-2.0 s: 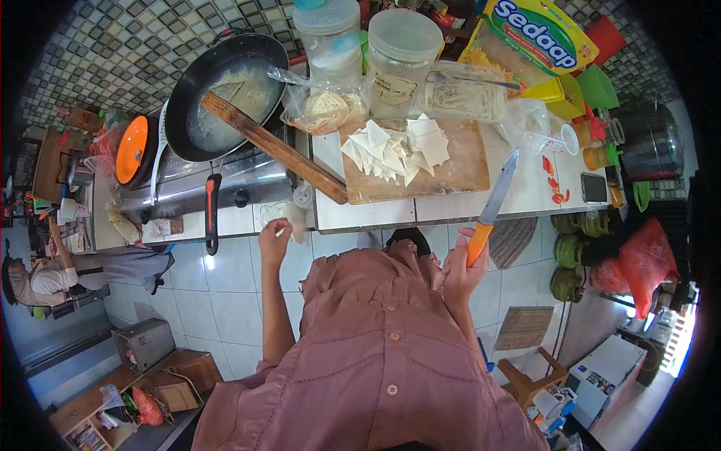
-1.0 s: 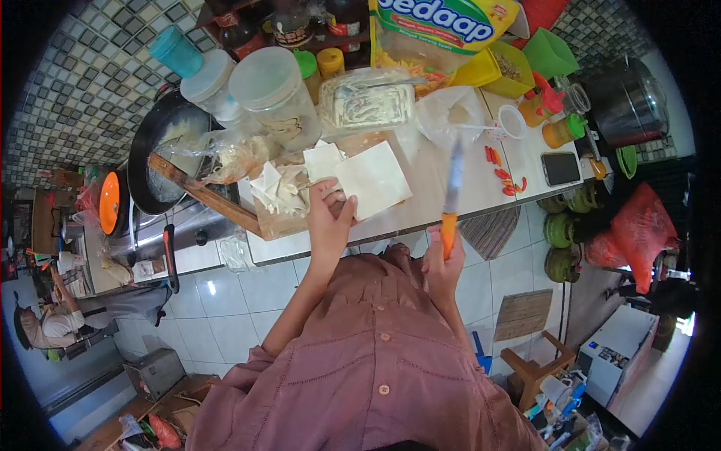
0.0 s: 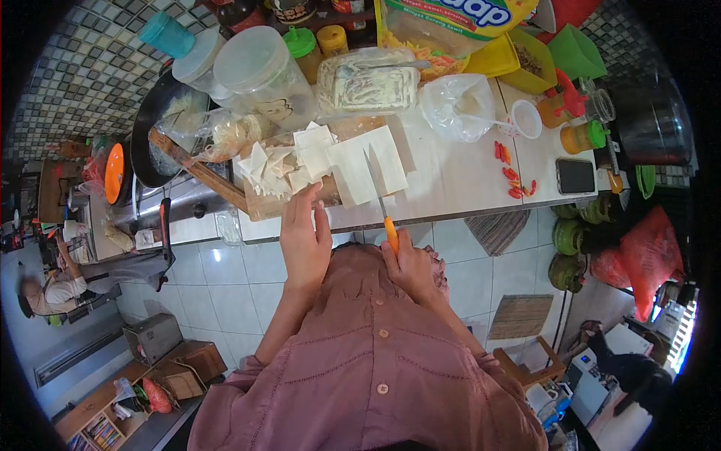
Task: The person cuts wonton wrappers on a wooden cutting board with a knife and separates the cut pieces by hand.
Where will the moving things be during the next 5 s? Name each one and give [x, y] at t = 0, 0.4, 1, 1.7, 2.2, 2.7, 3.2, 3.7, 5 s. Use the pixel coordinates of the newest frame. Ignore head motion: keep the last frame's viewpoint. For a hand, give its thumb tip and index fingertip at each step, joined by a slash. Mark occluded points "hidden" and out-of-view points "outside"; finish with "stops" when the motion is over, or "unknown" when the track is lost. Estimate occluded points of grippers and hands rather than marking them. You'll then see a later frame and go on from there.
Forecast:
orange-handled knife: [381, 203] [381, 202] [380, 198] [377, 190] [376, 184] [376, 181] [378, 186] [412, 212] [463, 203]
white wonton wrapper strip: hidden hidden hidden hidden [351, 151] [351, 151] [351, 151] [355, 174] [365, 156]
left hand: [318, 208]/[317, 185] [355, 186]/[353, 157] unknown
right hand: [382, 245]/[395, 238] [382, 243]/[396, 241] [382, 239]/[395, 236] [379, 230]/[393, 229] [376, 217]/[390, 213] [377, 217]/[389, 214] [383, 224]/[395, 223] [410, 243]/[418, 248] [439, 228]/[440, 231]

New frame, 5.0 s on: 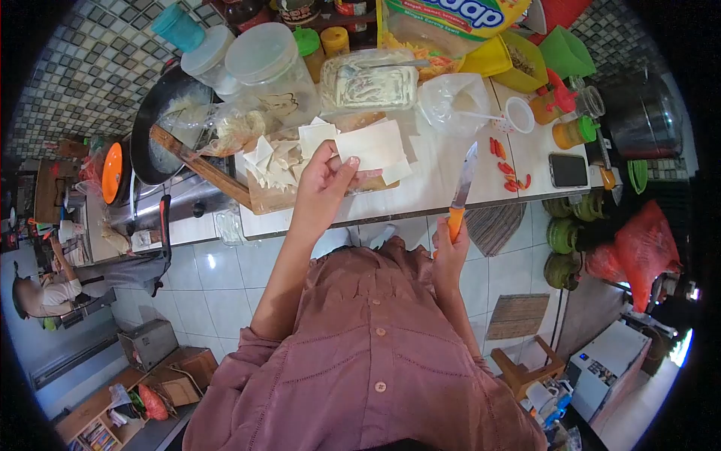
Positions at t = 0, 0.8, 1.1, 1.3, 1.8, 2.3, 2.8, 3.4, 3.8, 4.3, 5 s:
orange-handled knife: [462, 194] [474, 209] [446, 207] [393, 202] [374, 192] [373, 191] [371, 191] [369, 184] [372, 187] [374, 190] [393, 191]
white wonton wrapper strip: [370, 147] [359, 163] [359, 163] [359, 163] [359, 163] [359, 163] [359, 163] [359, 163] [359, 163] [359, 163] [357, 187]
left hand: [355, 159]/[357, 143] [313, 199]/[305, 214] [320, 188]/[320, 178] [346, 194]/[347, 172] [350, 182]/[348, 154] [353, 181]/[350, 153] [353, 181]/[351, 153] [354, 181]/[351, 153] [353, 181]/[349, 153] [353, 183]/[349, 153] [349, 209]/[350, 185]
right hand: [440, 218]/[441, 222] [451, 230]/[451, 235] [428, 233]/[430, 235] [391, 237]/[399, 231] [372, 223]/[383, 219] [371, 223]/[383, 221] [370, 223]/[381, 222] [371, 211]/[382, 211] [371, 215]/[383, 211] [376, 222]/[390, 218] [396, 222]/[404, 221]

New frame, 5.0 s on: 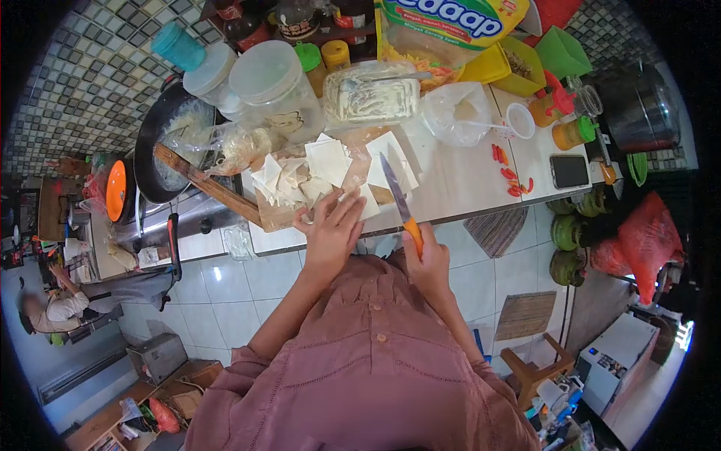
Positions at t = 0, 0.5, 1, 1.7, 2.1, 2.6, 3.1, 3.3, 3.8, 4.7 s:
orange-handled knife: [401, 204] [388, 181] [461, 185] [466, 191] [464, 194] [466, 196] [459, 194] [454, 196] [452, 201] [400, 219]
white wonton wrapper sheet: [393, 161] [393, 161] [393, 161] [393, 161] [393, 161] [396, 166] [395, 167] [383, 175] [377, 187] [385, 185]
white wonton wrapper strip: [365, 202] [330, 182] hidden hidden hidden hidden hidden hidden hidden hidden
small square wonton wrapper piece: [381, 171] [381, 171] [388, 177] [375, 187] [338, 152] [313, 154] stops
left hand: [359, 224]/[359, 200] [319, 195]/[316, 188] [379, 175]/[369, 160] [372, 186]/[357, 176] [358, 153]/[334, 128] [380, 158]/[361, 141] [378, 164]/[364, 144] [361, 177]/[347, 156] [346, 198]/[345, 183] [374, 207]/[364, 180]
right hand: [405, 234]/[413, 233] [392, 207]/[398, 182] [455, 210]/[449, 194] [461, 215]/[454, 203] [458, 218]/[451, 208] [459, 220]/[453, 213] [453, 217]/[448, 210] [450, 217]/[444, 210] [448, 223]/[442, 217] [402, 252]/[411, 242]

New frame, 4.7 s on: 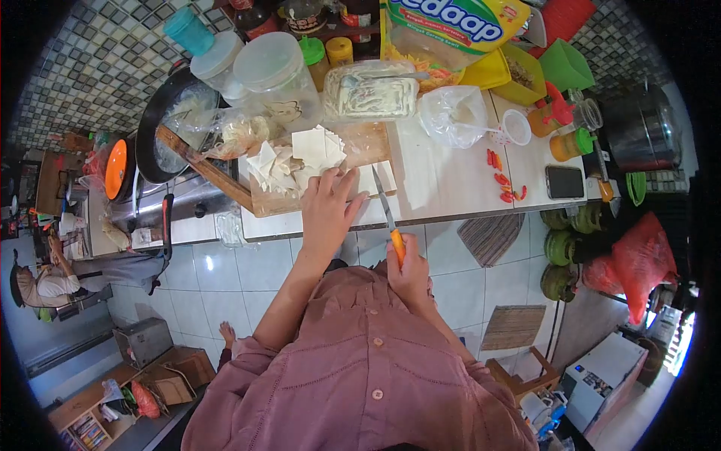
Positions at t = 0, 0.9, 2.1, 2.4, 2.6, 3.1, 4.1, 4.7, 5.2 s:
orange-handled knife: [389, 214] [374, 209] [369, 196] [375, 208] [372, 198] [374, 202] [414, 189] [420, 192] [407, 181]
left hand: [363, 199]/[356, 172] [349, 196]/[345, 168] [354, 198]/[351, 172] [355, 200]/[352, 173] [354, 200]/[352, 172] [356, 200]/[352, 171] [375, 165]/[370, 141] [382, 220]/[371, 183] [302, 230]/[296, 233]
right hand: [388, 247]/[398, 238] [375, 240]/[386, 231] [369, 224]/[382, 222] [376, 240]/[389, 236] [373, 225]/[387, 222] [379, 236]/[392, 230] [416, 216]/[423, 224] [418, 220]/[425, 225] [406, 205]/[411, 205]

